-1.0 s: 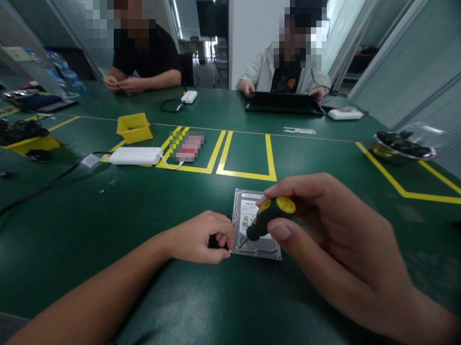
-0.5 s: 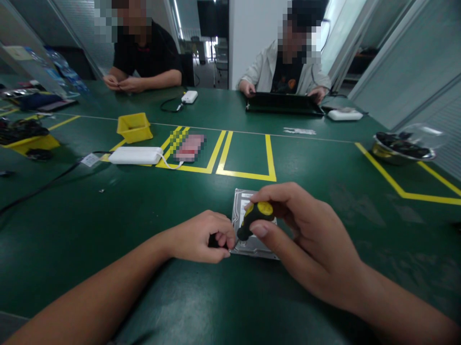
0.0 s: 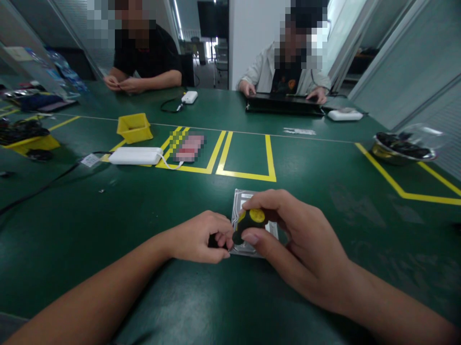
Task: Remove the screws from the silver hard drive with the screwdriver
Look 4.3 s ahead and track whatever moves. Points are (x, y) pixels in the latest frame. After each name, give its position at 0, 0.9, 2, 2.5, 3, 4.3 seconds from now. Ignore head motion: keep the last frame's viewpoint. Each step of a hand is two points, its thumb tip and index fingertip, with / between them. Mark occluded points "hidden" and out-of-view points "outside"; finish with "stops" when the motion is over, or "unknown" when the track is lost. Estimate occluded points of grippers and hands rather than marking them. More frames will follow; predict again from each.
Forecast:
black and yellow screwdriver: (247, 224) (242, 231) (240, 225) (241, 229) (242, 233) (239, 238)
right hand: (248, 233)/(246, 216) (235, 248)/(238, 224) (248, 232)/(229, 210) (240, 242)/(229, 214) (244, 238)/(230, 220) (245, 243)/(230, 230)

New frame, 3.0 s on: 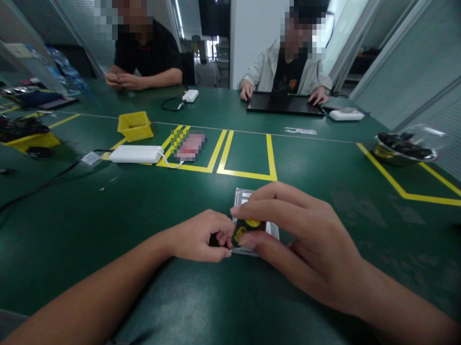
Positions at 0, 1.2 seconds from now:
right hand: (247, 236)/(233, 218) (248, 241)/(233, 228)

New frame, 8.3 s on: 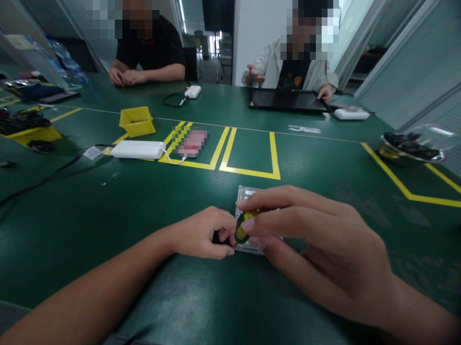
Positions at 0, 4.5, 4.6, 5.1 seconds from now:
black and yellow screwdriver: (245, 227) (240, 234) (240, 234) (255, 235)
right hand: (264, 241)/(245, 234) (253, 253)/(241, 231) (254, 250)/(239, 231) (277, 251)/(265, 227)

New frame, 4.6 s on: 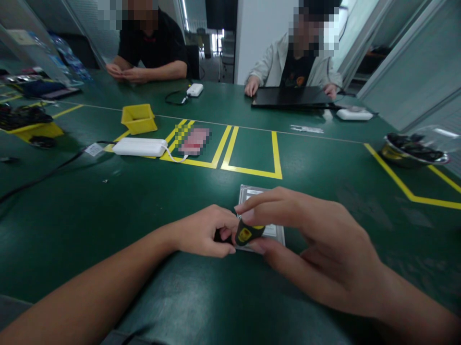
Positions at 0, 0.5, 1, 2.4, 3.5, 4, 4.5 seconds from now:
black and yellow screwdriver: (247, 232) (265, 226) hidden (324, 202) (328, 209) stops
silver hard drive: (262, 222) (262, 222) (262, 222) (262, 222) (262, 216) (253, 226) (254, 226)
left hand: (236, 251)/(232, 243) (232, 254)/(235, 245) (233, 258)/(236, 246) (128, 182)/(122, 181) (113, 178)/(105, 184) (122, 169)/(113, 177) (233, 179)/(233, 181)
right hand: (260, 248)/(246, 229) (283, 249)/(274, 225) unknown

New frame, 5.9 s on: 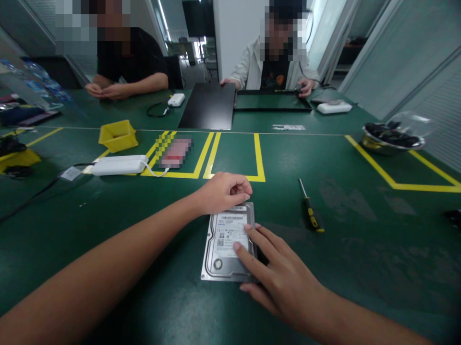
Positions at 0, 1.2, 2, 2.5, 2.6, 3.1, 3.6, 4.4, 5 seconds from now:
black and yellow screwdriver: (309, 209) (309, 209) (309, 209) (309, 209) (309, 209) (305, 201) (308, 204) (317, 149) (269, 164)
left hand: (247, 197)/(249, 197) (251, 203)/(255, 204) (251, 207)/(254, 202) (248, 197)/(249, 199) (249, 200)/(247, 201) (247, 215)/(248, 208) stops
right hand: (248, 283)/(235, 248) (248, 284)/(235, 247) (248, 282)/(235, 246) (250, 282)/(235, 248) (250, 283)/(235, 249) (298, 223)/(297, 216) (307, 218)/(311, 213) (333, 121)/(326, 127) (264, 150)/(268, 151)

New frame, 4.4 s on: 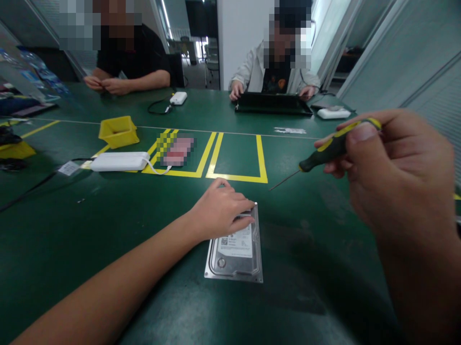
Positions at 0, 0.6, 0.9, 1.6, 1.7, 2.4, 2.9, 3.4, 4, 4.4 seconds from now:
black and yellow screwdriver: (326, 152) (276, 165) (271, 169) (273, 169) (272, 169) (271, 173) stops
right hand: (352, 125)/(341, 130) (275, 151)/(278, 152) (270, 156)/(273, 157) (273, 154)/(276, 156) (273, 154)/(276, 156) (269, 161)/(270, 159) (270, 168)/(270, 153) (271, 160)/(270, 156) (270, 161)/(266, 156) (278, 161)/(263, 155)

